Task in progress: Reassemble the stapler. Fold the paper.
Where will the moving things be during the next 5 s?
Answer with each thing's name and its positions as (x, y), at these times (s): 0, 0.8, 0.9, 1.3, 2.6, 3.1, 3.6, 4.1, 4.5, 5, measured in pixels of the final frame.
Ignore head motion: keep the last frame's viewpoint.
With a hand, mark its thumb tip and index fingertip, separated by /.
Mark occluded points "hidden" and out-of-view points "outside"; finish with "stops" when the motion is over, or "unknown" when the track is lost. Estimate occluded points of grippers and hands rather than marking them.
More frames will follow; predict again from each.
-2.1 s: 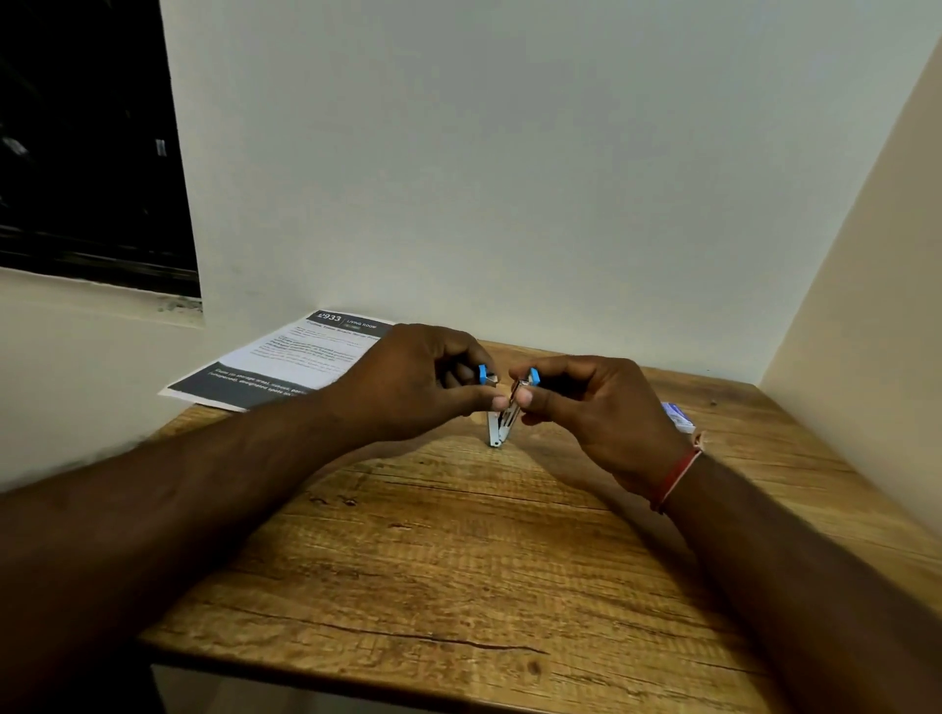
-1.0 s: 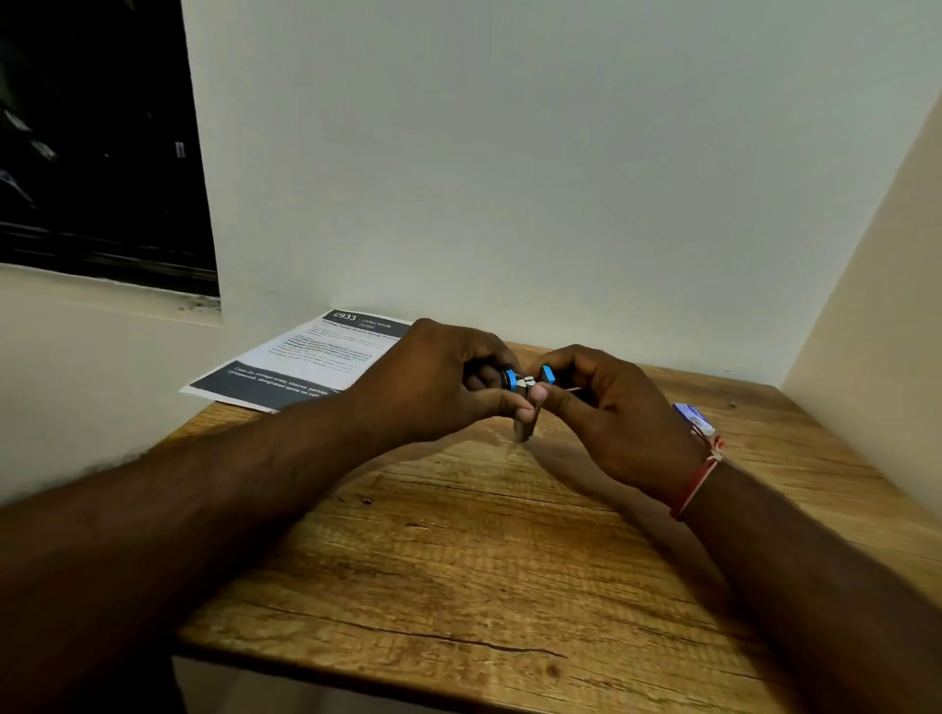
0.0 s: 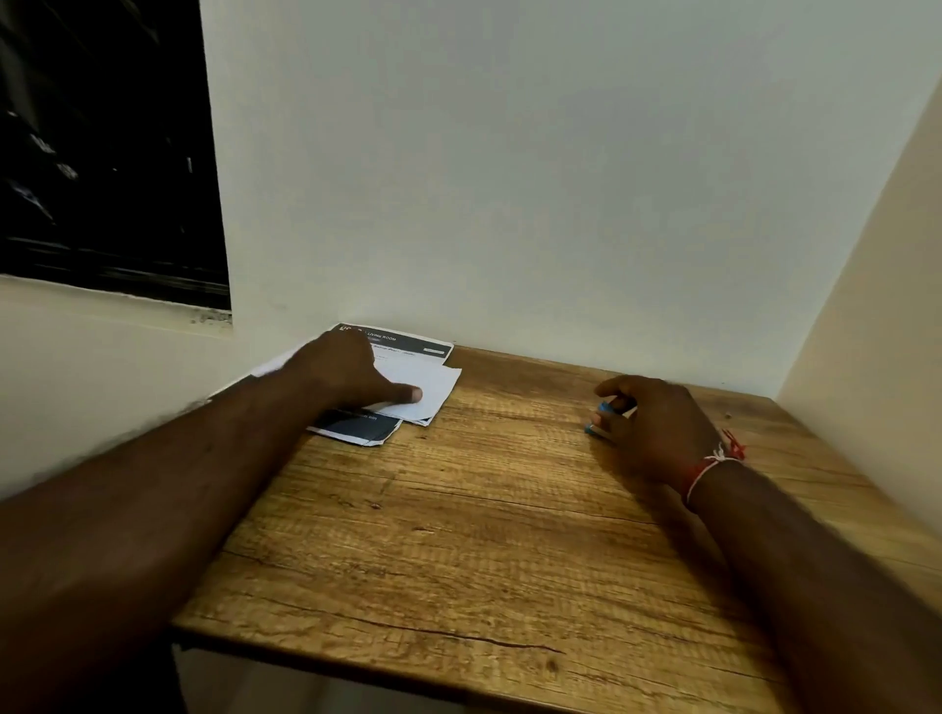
small white paper: (415, 386) (524, 333) (531, 335) (540, 342) (547, 323) (550, 321) (552, 319) (559, 312) (516, 333) (542, 321)
left hand: (421, 393)/(369, 377) (482, 313)/(488, 321) (482, 325)/(488, 332) (488, 332)/(491, 344) (506, 355)/(497, 357) (509, 355)/(498, 360) (509, 345)/(504, 354) (510, 352)/(492, 349) (531, 371)/(523, 347) (515, 349)/(506, 340)
right hand: (598, 413)/(600, 390) (566, 358)/(556, 364) (574, 357)/(564, 361) (573, 363)/(567, 364) (570, 378)/(583, 362) (581, 359)/(578, 357) (583, 355)/(604, 327) (589, 350)/(605, 312) (551, 373)/(564, 339) (570, 363)/(574, 335)

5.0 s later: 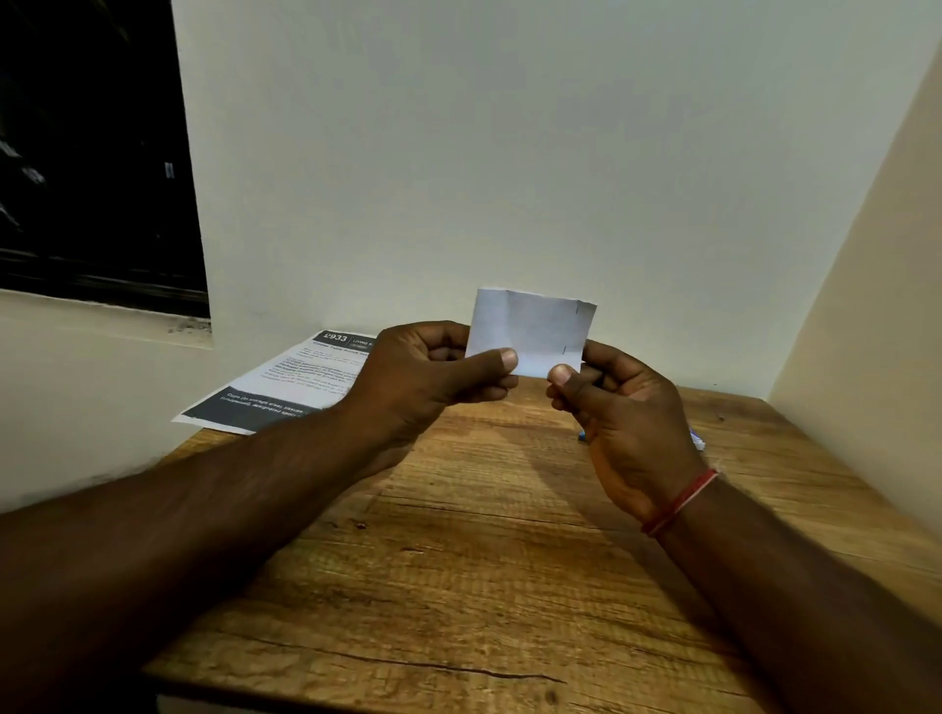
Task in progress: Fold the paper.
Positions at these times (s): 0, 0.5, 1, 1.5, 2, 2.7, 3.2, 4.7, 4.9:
small white paper: (530, 331) (542, 332) (535, 327) (534, 332) (535, 342) (524, 351) (540, 339) (489, 429) (485, 442)
left hand: (504, 361)/(494, 351) (483, 339)/(469, 323) (479, 321)/(477, 328) (482, 327)/(477, 335) (488, 333)/(483, 338) (512, 394)/(506, 361) (495, 362)/(484, 340) (503, 342)/(485, 374) (512, 346)/(469, 400)
right hand: (559, 374)/(562, 345) (563, 380)/(564, 359) (559, 379)/(564, 350) (558, 379)/(556, 359) (546, 387)/(544, 375) (542, 396)/(542, 378) (547, 384)/(548, 368) (524, 383)/(501, 405) (515, 388)/(508, 414)

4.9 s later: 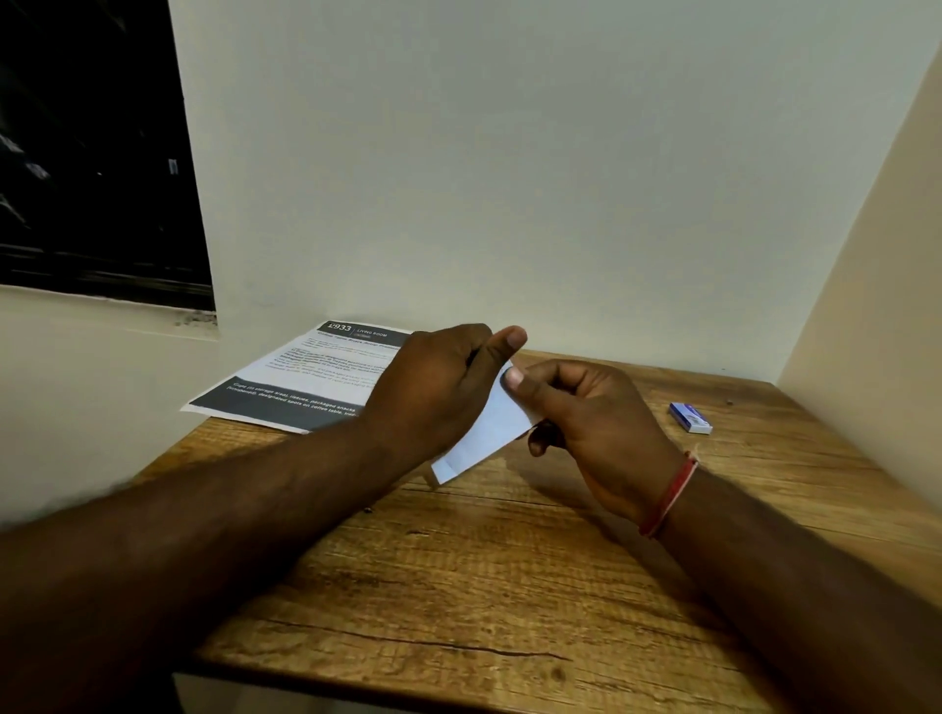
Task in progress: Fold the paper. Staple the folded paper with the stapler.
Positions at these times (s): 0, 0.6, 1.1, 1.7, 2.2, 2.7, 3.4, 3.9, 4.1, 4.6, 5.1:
small blue and metal stapler: hidden hidden hidden (625, 425) (583, 382) (572, 397) (553, 384) (535, 400) (531, 400) (550, 378) (560, 377)
small white paper: (489, 427) (492, 413) (513, 414) (487, 376) (478, 378) (478, 376) (488, 380) (481, 382) (486, 383) (503, 364) (504, 374)
left hand: (513, 332)/(472, 385) (513, 332)/(449, 385) (511, 424)/(529, 386) (496, 385)/(503, 332) (489, 373)/(489, 325) (492, 376)/(490, 324) (501, 380)/(500, 329) (503, 381)/(496, 335) (513, 387)/(504, 337) (501, 367)/(503, 340) (502, 373)/(501, 358)
right hand: (518, 373)/(511, 400) (517, 383)/(523, 401) (542, 373)/(536, 391) (599, 380)/(610, 385) (573, 387)/(572, 401) (569, 365)/(533, 383) (543, 394)/(539, 371) (532, 389)/(515, 373) (526, 400)/(519, 365) (532, 405)/(540, 356) (528, 398)/(542, 349)

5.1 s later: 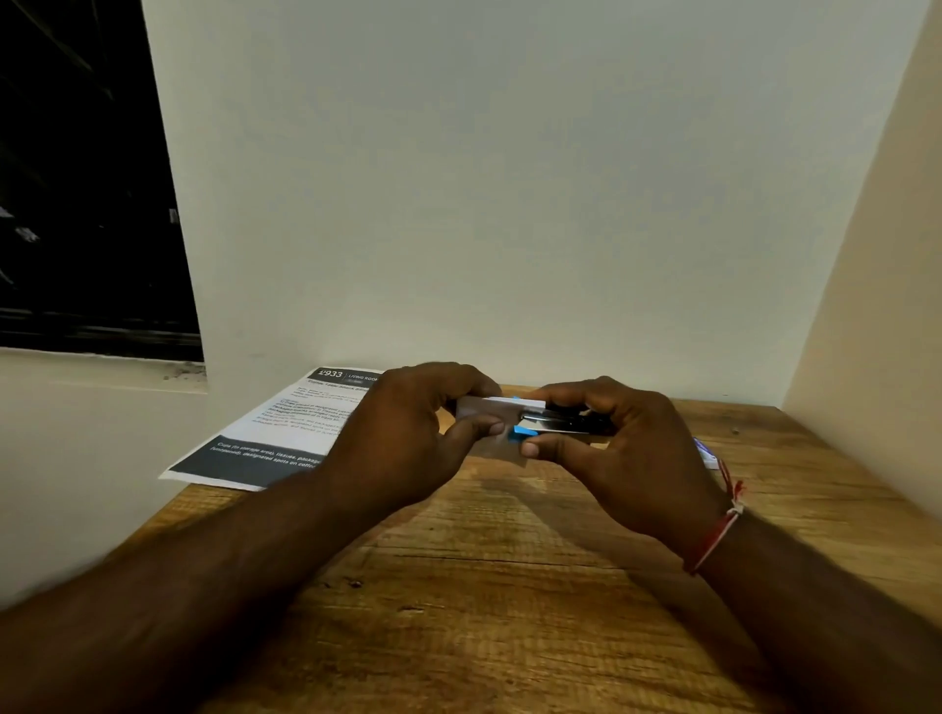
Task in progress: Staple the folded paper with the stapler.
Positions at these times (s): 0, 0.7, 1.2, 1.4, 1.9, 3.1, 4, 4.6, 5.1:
small blue and metal stapler: (556, 423) (560, 419) (555, 420) (548, 437) (549, 440) (588, 459) (576, 466) (566, 473) (566, 473)
small white paper: (497, 421) (493, 428) (492, 430) (493, 428) (493, 431) (480, 428) (523, 400) (513, 391) (509, 413)
left hand: (496, 420)/(493, 404) (497, 428)/(499, 410) (496, 421)/(486, 410) (490, 419)/(481, 407) (493, 418)/(484, 404) (473, 389)/(448, 352) (532, 409)/(519, 386) (505, 396)/(515, 395) (507, 399)/(502, 418)
right hand: (524, 448)/(535, 394) (533, 444)/(540, 401) (530, 444)/(537, 410) (524, 459)/(533, 427) (524, 460)/(529, 430) (581, 468)/(585, 452) (526, 412)/(510, 396) (516, 416)/(508, 380) (528, 414)/(517, 402)

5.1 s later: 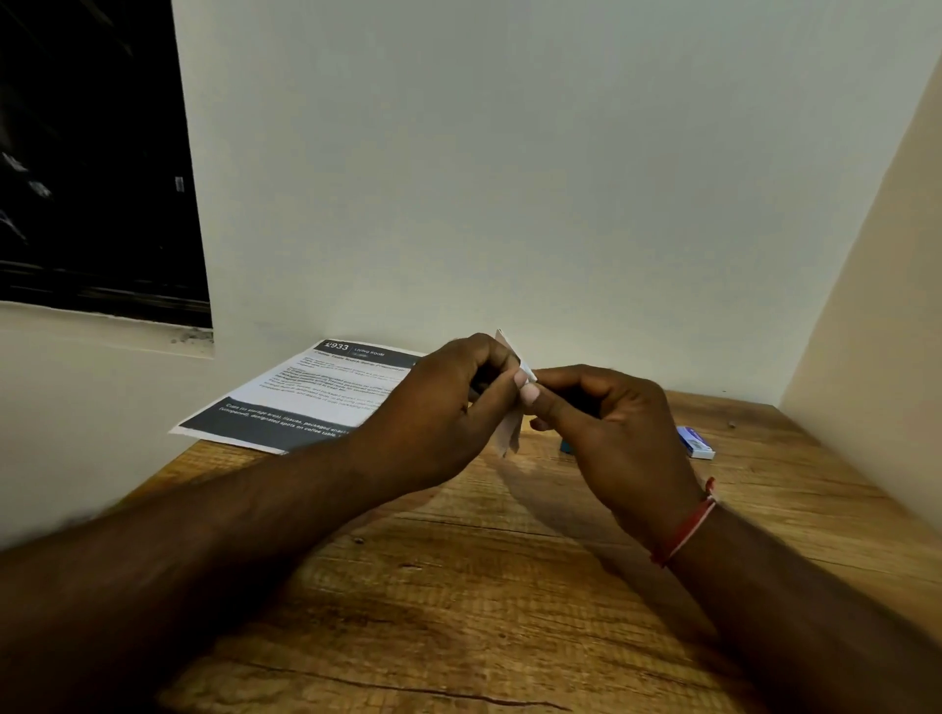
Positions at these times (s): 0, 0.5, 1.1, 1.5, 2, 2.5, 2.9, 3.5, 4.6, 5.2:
small white paper: (514, 389) (518, 416) (515, 430) (519, 403) (513, 423) (515, 396) (535, 394) (521, 402) (529, 367) (492, 361)
left hand: (512, 376)/(507, 394) (530, 382)/(517, 389) (524, 402)/(509, 386) (517, 391)/(523, 384) (512, 382)/(515, 392) (505, 377)/(507, 379) (516, 391)/(523, 377) (512, 387)/(517, 356) (493, 387)/(482, 381) (473, 385)/(456, 366)
right hand: (532, 391)/(522, 378) (548, 386)/(534, 393) (545, 388)/(533, 404) (547, 386)/(537, 390) (545, 382)/(531, 396) (528, 383)/(513, 397) (558, 375)/(538, 393) (540, 384)/(522, 405) (577, 371)/(551, 403) (573, 457)/(589, 442)

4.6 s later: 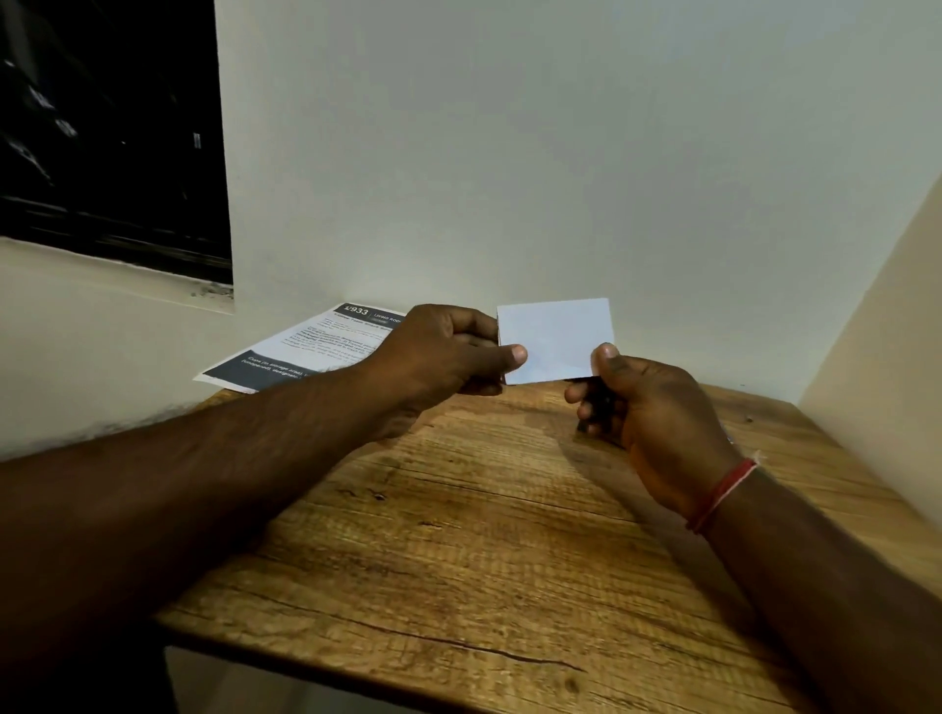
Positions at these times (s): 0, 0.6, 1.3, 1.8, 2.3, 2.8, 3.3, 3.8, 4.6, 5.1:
small blue and metal stapler: hidden (602, 424) (545, 395) (551, 384) (556, 378) (565, 370) (552, 385) (549, 386) (550, 379) (554, 391)
small white paper: (556, 340) (518, 332) (523, 328) (536, 332) (545, 334) (553, 329) (562, 320) (574, 320) (573, 316) (533, 310)
left hand: (519, 357)/(507, 351) (497, 354)/(481, 335) (525, 362)/(496, 324) (532, 366)/(509, 331) (529, 365)/(513, 336) (521, 378)/(511, 349) (522, 363)/(514, 342) (527, 359)/(517, 355) (527, 348)/(517, 354) (505, 337)/(502, 340)
right hand: (605, 348)/(575, 378) (590, 435)/(607, 423) (547, 398)/(537, 383) (559, 388)/(545, 380) (561, 389)/(558, 384) (566, 379)/(570, 374) (561, 390)/(546, 384) (560, 392)/(544, 387) (553, 393)/(553, 391) (559, 403)/(559, 393)

